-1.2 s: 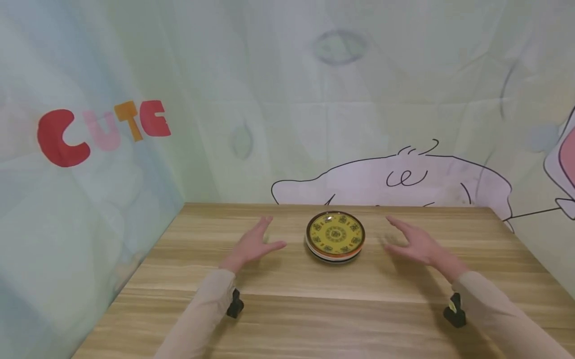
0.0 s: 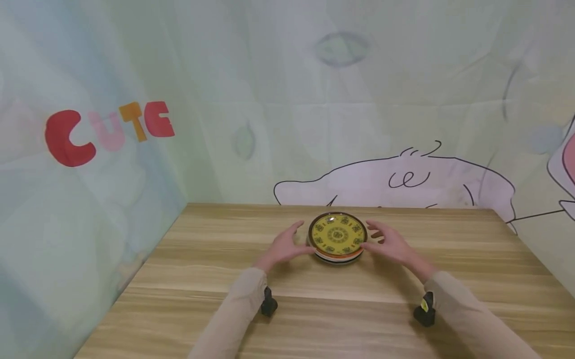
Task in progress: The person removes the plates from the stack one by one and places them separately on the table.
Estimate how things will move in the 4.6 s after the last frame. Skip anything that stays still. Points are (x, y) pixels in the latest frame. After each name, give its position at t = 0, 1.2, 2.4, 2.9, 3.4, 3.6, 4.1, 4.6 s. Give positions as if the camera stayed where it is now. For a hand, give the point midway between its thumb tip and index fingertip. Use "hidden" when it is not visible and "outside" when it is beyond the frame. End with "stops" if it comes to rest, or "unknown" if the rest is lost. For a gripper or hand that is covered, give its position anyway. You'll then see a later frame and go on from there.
yellow patterned plate with brown rim: (338, 233) (338, 233) (347, 234) (347, 235) (350, 227) (356, 223) (369, 221) (385, 222)
right hand: (352, 232) (346, 232) (358, 227) (360, 227) (363, 222) (368, 219) (382, 219) (398, 221)

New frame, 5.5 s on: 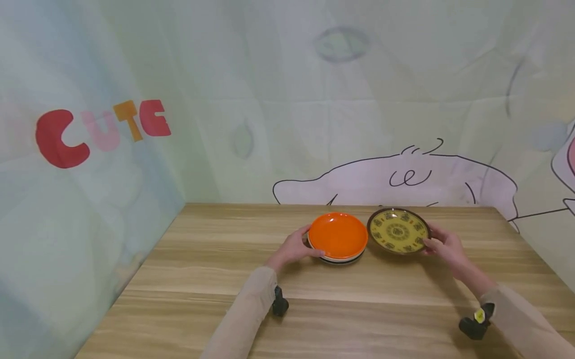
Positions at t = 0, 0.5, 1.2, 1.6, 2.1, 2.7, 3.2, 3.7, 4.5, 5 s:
yellow patterned plate with brown rim: (399, 231) (401, 237) (402, 239) (401, 239) (401, 240) (403, 245) stops
right hand: (413, 230) (413, 235) (410, 240) (410, 241) (410, 242) (415, 239) (398, 229) (370, 225) (352, 232) (350, 235)

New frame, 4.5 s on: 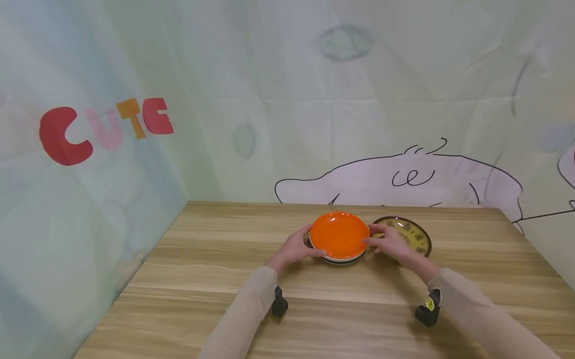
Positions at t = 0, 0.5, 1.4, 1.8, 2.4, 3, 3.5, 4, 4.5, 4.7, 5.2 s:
orange plate: (340, 235) (339, 235) (341, 235) (346, 236) (351, 237) (363, 231) (380, 226) (402, 230) (414, 231) (420, 232) (440, 231)
right hand: (353, 232) (351, 234) (354, 233) (358, 232) (363, 231) (375, 226) (393, 223) (415, 229) (425, 232) (432, 236) (454, 243)

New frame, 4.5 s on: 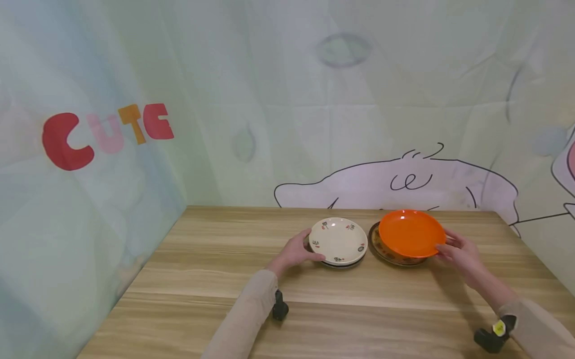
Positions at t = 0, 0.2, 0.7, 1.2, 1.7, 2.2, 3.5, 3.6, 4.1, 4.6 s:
orange plate: (412, 233) (418, 234) (439, 234) (452, 236) (461, 240) (463, 244) stops
right hand: (424, 235) (430, 239) (453, 245) (466, 248) (475, 252) (476, 256) (483, 251) (479, 249) (440, 229) (402, 222)

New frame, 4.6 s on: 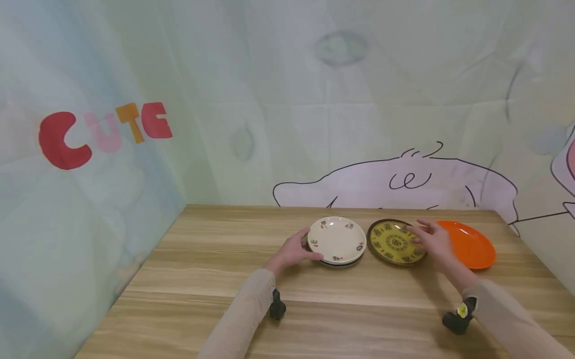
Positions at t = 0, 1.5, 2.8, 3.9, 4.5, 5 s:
right hand: (401, 221) (351, 234) (350, 237) (353, 233) (357, 232) (359, 231)

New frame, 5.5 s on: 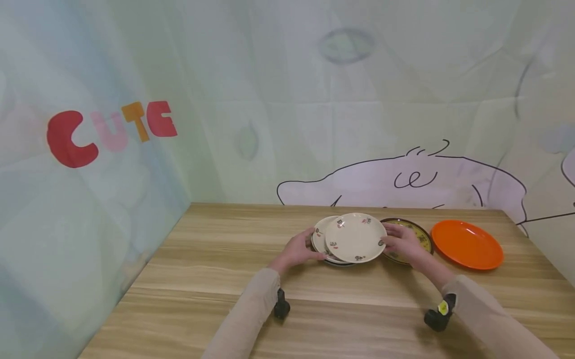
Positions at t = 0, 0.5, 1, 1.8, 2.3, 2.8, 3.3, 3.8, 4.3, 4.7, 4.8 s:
white plate with floral prints: (356, 237) (367, 238) (377, 242) (394, 260) (400, 268) (409, 277) (413, 287) (417, 298) (425, 305) stops
right hand: (369, 230) (381, 230) (392, 236) (409, 255) (416, 263) (424, 271) (428, 278) (430, 283) (434, 289) stops

